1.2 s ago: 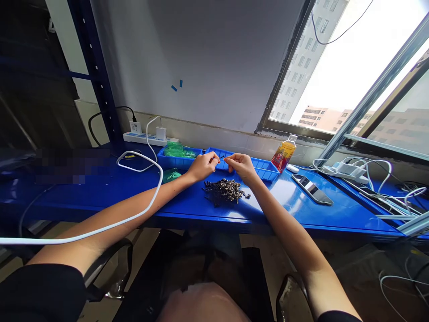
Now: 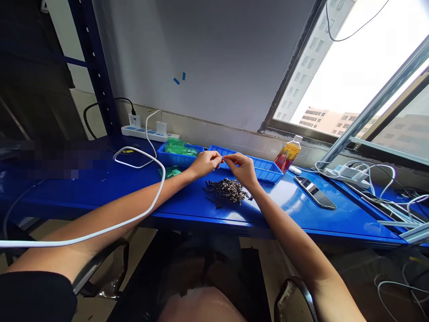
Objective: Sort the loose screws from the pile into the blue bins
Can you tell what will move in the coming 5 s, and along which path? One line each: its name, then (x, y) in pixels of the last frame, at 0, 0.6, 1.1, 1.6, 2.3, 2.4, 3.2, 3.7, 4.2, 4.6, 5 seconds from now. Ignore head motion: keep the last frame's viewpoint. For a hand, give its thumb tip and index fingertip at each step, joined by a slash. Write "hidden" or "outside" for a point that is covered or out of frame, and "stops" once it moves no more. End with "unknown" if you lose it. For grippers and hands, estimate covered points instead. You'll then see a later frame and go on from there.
thin black screw: hidden hidden hidden hidden hidden hidden (225, 164) (230, 166) (235, 164) (234, 162) (230, 164)
left hand: (221, 159)/(222, 164) (221, 156)/(220, 154) (222, 155)/(221, 155) (221, 156)/(218, 156) (224, 152)/(220, 156) (226, 152)/(220, 155) (218, 148)/(218, 147) (225, 154)/(224, 153) (231, 155)/(228, 152) stops
right hand: (224, 159)/(219, 161) (224, 161)/(217, 153) (226, 162)/(219, 152) (227, 166)/(217, 155) (222, 168)/(213, 151) (222, 168)/(213, 150) (225, 167)/(215, 150) (228, 165)/(217, 152) (236, 164)/(224, 153) (236, 165)/(227, 155) (232, 167)/(224, 156)

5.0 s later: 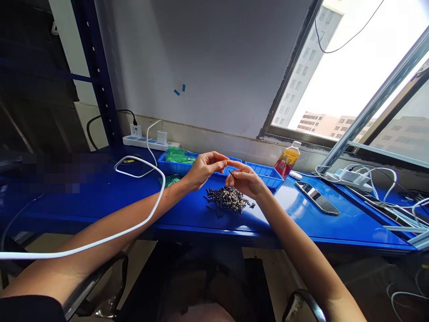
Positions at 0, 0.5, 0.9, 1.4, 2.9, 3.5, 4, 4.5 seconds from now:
left hand: (228, 165)/(227, 162) (228, 164)/(227, 162) (219, 166)/(219, 162) (221, 166)/(222, 163) (223, 167)/(220, 171) (220, 174)/(219, 177) stops
right hand: (232, 176)/(224, 164) (231, 176)/(221, 164) (225, 180)/(214, 166) (227, 178)/(217, 166) (225, 171)/(222, 170) (226, 173)/(223, 173) (226, 172)/(225, 177) (224, 176)/(223, 179)

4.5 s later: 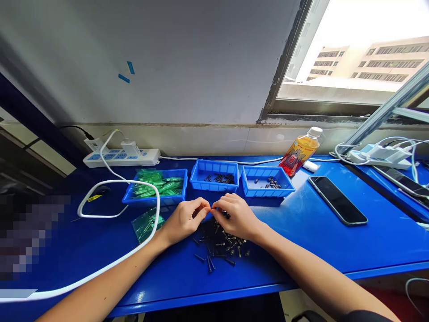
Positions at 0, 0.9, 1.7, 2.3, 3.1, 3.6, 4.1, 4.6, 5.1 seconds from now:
thin black screw: (211, 208) hidden (211, 216) (211, 217) (211, 213) stops
left hand: (208, 208)/(207, 214) (207, 206)/(203, 218) (208, 217)/(209, 224) (209, 219)/(207, 225) (207, 218)/(206, 226) (205, 216)/(205, 217) stops
right hand: (211, 209)/(212, 211) (206, 210)/(207, 211) (211, 218)/(215, 221) (212, 220)/(213, 221) (212, 214)/(213, 215) (211, 213)/(213, 216) (210, 216)/(209, 214) stops

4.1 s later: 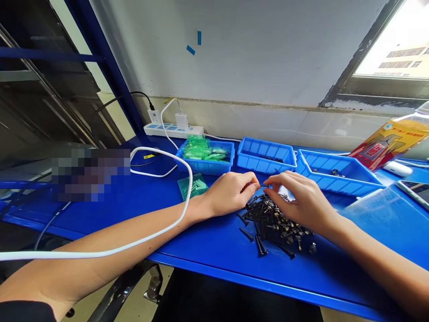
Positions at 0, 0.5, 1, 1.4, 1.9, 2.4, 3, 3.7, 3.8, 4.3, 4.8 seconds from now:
thin black screw: (263, 186) (264, 185) (265, 186) (264, 188) (264, 189) (264, 190) (265, 188) (266, 188) (269, 186) (289, 155) hidden
left hand: (256, 187)/(257, 193) (257, 188)/(256, 190) (258, 189)/(258, 192) (258, 189)/(259, 191) (258, 190)/(257, 192) (259, 190)/(258, 196) (262, 189)/(260, 197) (261, 186)/(259, 195) (262, 185)/(259, 194) (261, 197)/(260, 201) (259, 196)/(257, 199)
right hand: (267, 188)/(264, 187) (268, 189)/(265, 186) (268, 189)/(266, 187) (268, 188)/(268, 190) (268, 188)/(267, 191) (267, 190)/(266, 193) (268, 189)/(266, 189) (271, 190)/(268, 192) (273, 189)/(270, 192) (286, 155)/(282, 157) (275, 190)/(265, 191)

